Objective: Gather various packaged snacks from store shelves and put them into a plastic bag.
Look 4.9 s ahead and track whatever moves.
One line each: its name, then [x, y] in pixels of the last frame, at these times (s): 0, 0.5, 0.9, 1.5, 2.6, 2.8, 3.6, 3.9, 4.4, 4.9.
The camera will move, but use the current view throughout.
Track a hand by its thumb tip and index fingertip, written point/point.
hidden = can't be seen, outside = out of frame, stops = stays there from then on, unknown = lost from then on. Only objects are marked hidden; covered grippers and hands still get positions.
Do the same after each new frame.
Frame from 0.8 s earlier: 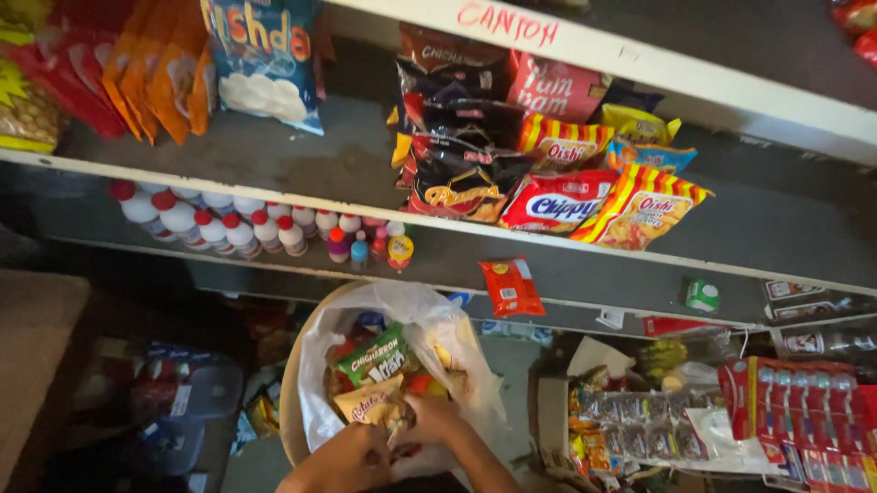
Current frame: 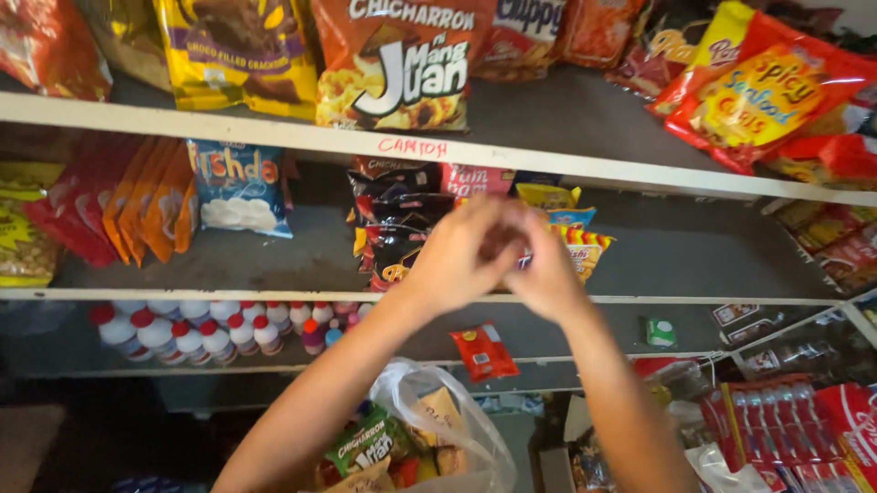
red Chippy snack bag: [521, 30] [517, 0] [525, 7] [591, 118] [398, 443] [401, 445] [411, 429] [416, 423] [422, 444] [422, 444]
brown Mang Juan chicharron bag: [397, 58] [397, 58] [397, 58] [372, 140] [335, 385] [335, 385] [351, 410] [366, 441] [361, 419] [353, 464]
white plastic bag: [425, 435] [425, 435] [425, 435] [425, 435] [425, 435] [382, 421] [403, 427] [391, 425] [393, 444] [393, 444]
left hand: [511, 246]/[517, 217] [553, 36]/outside [558, 50]/outside [557, 202]/[534, 98] [398, 492]/[380, 475] outside [357, 466]/[319, 422] [329, 469]/[300, 405] [387, 443]/[368, 406] [436, 186]/[405, 130]
right hand: [496, 256]/[498, 208] [543, 41]/outside [533, 60]/[572, 0] [553, 184]/[653, 139] [415, 467]/[423, 427] [421, 456]/[427, 411] [395, 440]/[378, 426] [410, 487]/[404, 479] [387, 467]/[382, 450] [435, 202]/[466, 154]

